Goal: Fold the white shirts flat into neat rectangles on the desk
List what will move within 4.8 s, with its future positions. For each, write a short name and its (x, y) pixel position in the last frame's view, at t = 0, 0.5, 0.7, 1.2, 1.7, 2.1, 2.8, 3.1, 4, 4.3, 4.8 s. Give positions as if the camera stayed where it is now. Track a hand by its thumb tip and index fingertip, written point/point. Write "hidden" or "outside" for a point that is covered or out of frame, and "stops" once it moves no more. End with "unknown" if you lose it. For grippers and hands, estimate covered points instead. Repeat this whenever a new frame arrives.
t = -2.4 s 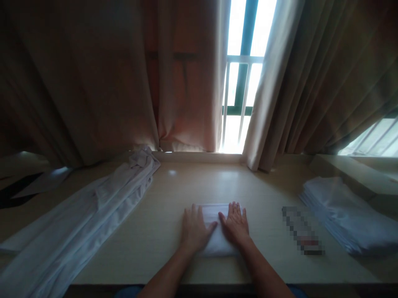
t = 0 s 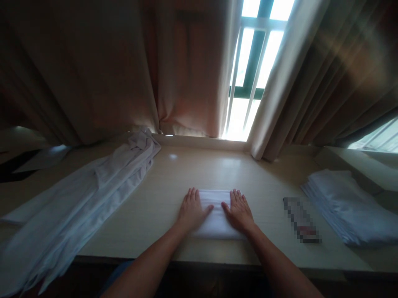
left hand: (212, 205)/(198, 190) (202, 204)/(198, 191) (209, 205)/(198, 191) (213, 204)/(199, 190) (213, 231)/(201, 206) (194, 241)/(190, 224) (189, 244)/(184, 218) (190, 238)/(185, 228) (184, 229)/(183, 228) (185, 235)/(182, 232) (180, 235)/(178, 234)
right hand: (225, 202)/(233, 191) (200, 212)/(205, 198) (206, 214)/(216, 199) (224, 218)/(234, 202) (223, 219)/(233, 203) (222, 220)/(232, 204) (197, 200)/(201, 191) (199, 200)/(204, 191) (183, 209)/(186, 198) (184, 209)/(187, 197) (189, 204)/(190, 191)

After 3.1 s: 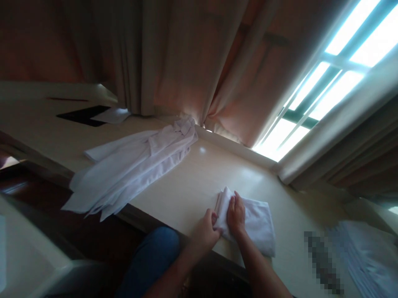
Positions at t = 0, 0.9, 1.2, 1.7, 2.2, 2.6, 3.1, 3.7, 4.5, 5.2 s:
left hand: (221, 229)/(217, 218) (218, 219)/(215, 217) (217, 224)/(214, 221) (215, 222)/(211, 221) (217, 221)/(211, 222) (221, 223)/(221, 208) (225, 228)/(228, 208) (229, 234)/(223, 210) (237, 212)/(238, 199) (243, 213)/(240, 199)
right hand: (235, 199)/(236, 192) (218, 201)/(220, 193) (219, 201)/(221, 192) (224, 198)/(225, 187) (225, 196)/(224, 189) (224, 197)/(226, 188) (218, 201)/(222, 192) (233, 205)/(237, 195) (239, 207)/(243, 196) (254, 233)/(267, 224)

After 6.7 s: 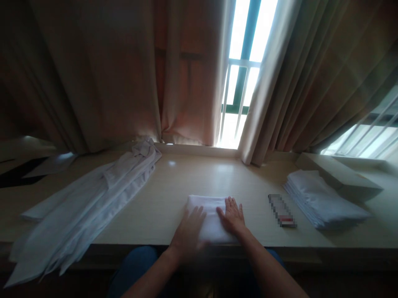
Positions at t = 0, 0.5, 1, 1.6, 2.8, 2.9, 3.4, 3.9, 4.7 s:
folded white shirt: (213, 219) (210, 234) (214, 215) (212, 220) (214, 219) (214, 220) (216, 221) (229, 201) (219, 226)
left hand: (205, 238)/(205, 214) (177, 252)/(194, 237) (195, 196)/(189, 192) (209, 232)/(210, 209) (192, 228)/(187, 227) (192, 229)/(185, 228) (200, 217)/(198, 219) (199, 202)/(202, 196) (213, 216)/(211, 204)
right hand: (219, 207)/(227, 199) (244, 255)/(230, 238) (234, 199)/(235, 197) (215, 217)/(219, 202) (241, 229)/(242, 220) (242, 230)/(243, 219) (244, 231)/(246, 215) (252, 210)/(249, 205) (235, 218)/(238, 206)

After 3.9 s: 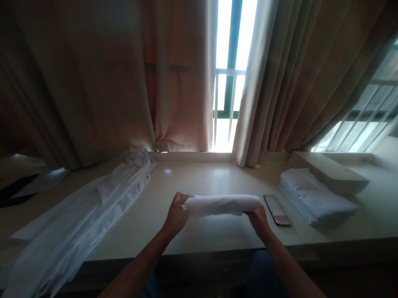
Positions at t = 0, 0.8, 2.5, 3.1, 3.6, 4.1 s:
folded white shirt: (222, 205) (215, 231) (202, 249) (213, 263) (220, 239) (214, 245)
left hand: (193, 209)/(195, 202) (208, 222)/(206, 209) (179, 240)/(186, 241) (181, 242)/(187, 247) (193, 232)/(200, 231) (191, 226)/(199, 229)
right hand: (245, 212)/(243, 207) (230, 221)/(232, 209) unknown

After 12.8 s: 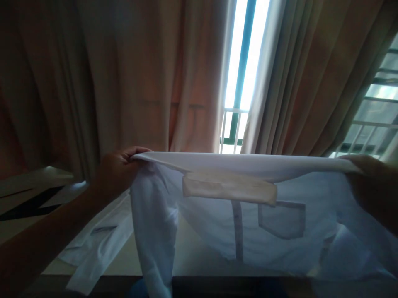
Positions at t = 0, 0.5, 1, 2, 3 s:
white long-sleeved collared shirt: (238, 236) (223, 239) (215, 241) (214, 258) (215, 249)

